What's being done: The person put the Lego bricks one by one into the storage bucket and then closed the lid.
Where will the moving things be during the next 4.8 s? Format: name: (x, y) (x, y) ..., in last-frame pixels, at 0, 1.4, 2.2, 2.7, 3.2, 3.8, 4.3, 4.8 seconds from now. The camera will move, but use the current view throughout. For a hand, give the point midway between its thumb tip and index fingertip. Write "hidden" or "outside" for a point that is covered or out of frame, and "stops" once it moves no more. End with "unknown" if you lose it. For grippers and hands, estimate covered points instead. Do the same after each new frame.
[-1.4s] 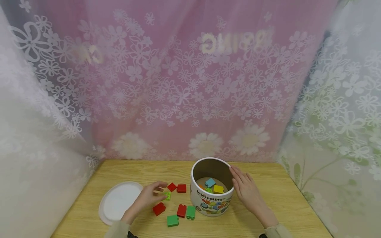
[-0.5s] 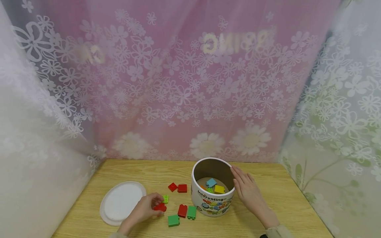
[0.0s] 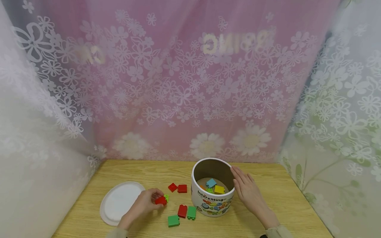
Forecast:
red Lego brick: (161, 201) (181, 171) (204, 166) (208, 169) (202, 184) stops
left hand: (169, 201) (188, 171) (210, 166) (215, 169) (214, 164) (207, 160) (193, 160) (180, 173)

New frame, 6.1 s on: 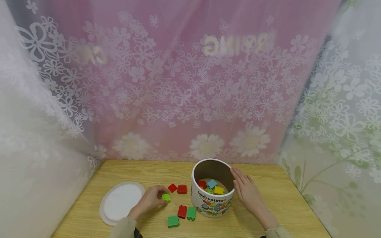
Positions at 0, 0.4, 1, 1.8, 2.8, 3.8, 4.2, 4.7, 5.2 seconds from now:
lime green Lego brick: (166, 197) (168, 185) (172, 176) (186, 166) (212, 169) (215, 183) stops
left hand: (173, 198) (175, 186) (179, 176) (193, 167) (218, 170) (219, 164) (210, 157) (195, 154) (183, 169)

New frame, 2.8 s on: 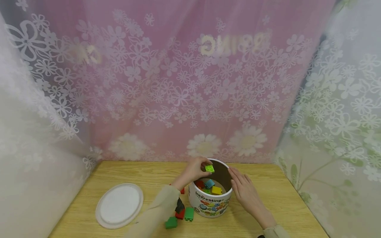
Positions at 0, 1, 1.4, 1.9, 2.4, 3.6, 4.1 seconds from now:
lime green Lego brick: (210, 169) (213, 183) stops
small red Lego brick: (170, 189) (170, 189) (170, 189) (170, 189) (170, 189) (170, 188) (170, 181)
left hand: (215, 170) (217, 163) (208, 157) (192, 154) (181, 169) (176, 188) (176, 181)

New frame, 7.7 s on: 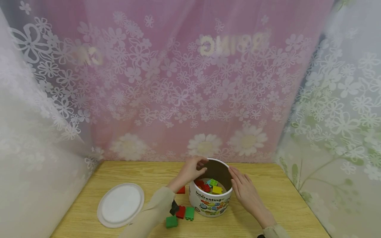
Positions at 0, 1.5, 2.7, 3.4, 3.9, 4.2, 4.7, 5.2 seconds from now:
red Lego brick: (182, 190) (182, 190) (180, 189) (177, 174) (178, 168) (181, 166) (194, 164) (204, 164)
left hand: (211, 165) (187, 179) (186, 188) (185, 174) (186, 168) (189, 166) (202, 164) (211, 165)

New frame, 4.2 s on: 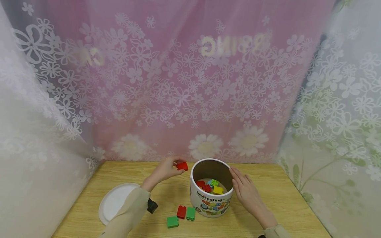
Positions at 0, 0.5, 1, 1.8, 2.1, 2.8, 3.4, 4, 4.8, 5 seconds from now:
red Lego brick: (182, 166) (195, 164) (205, 164) (208, 168) (205, 182) stops
left hand: (190, 166) (203, 165) (212, 165) (215, 168) (215, 166) (203, 162) (189, 173) (182, 200) (180, 220) (179, 215)

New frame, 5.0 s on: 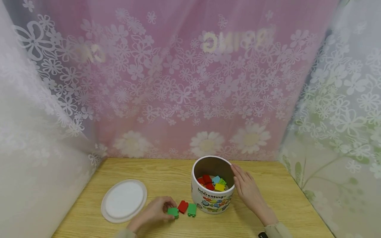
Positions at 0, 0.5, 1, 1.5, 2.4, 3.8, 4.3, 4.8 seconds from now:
green Lego brick: (173, 212) (172, 192) (179, 180) (187, 172) (207, 166) (209, 183) stops
left hand: (180, 212) (180, 192) (186, 180) (194, 172) (213, 166) (220, 167) (216, 160) (203, 162)

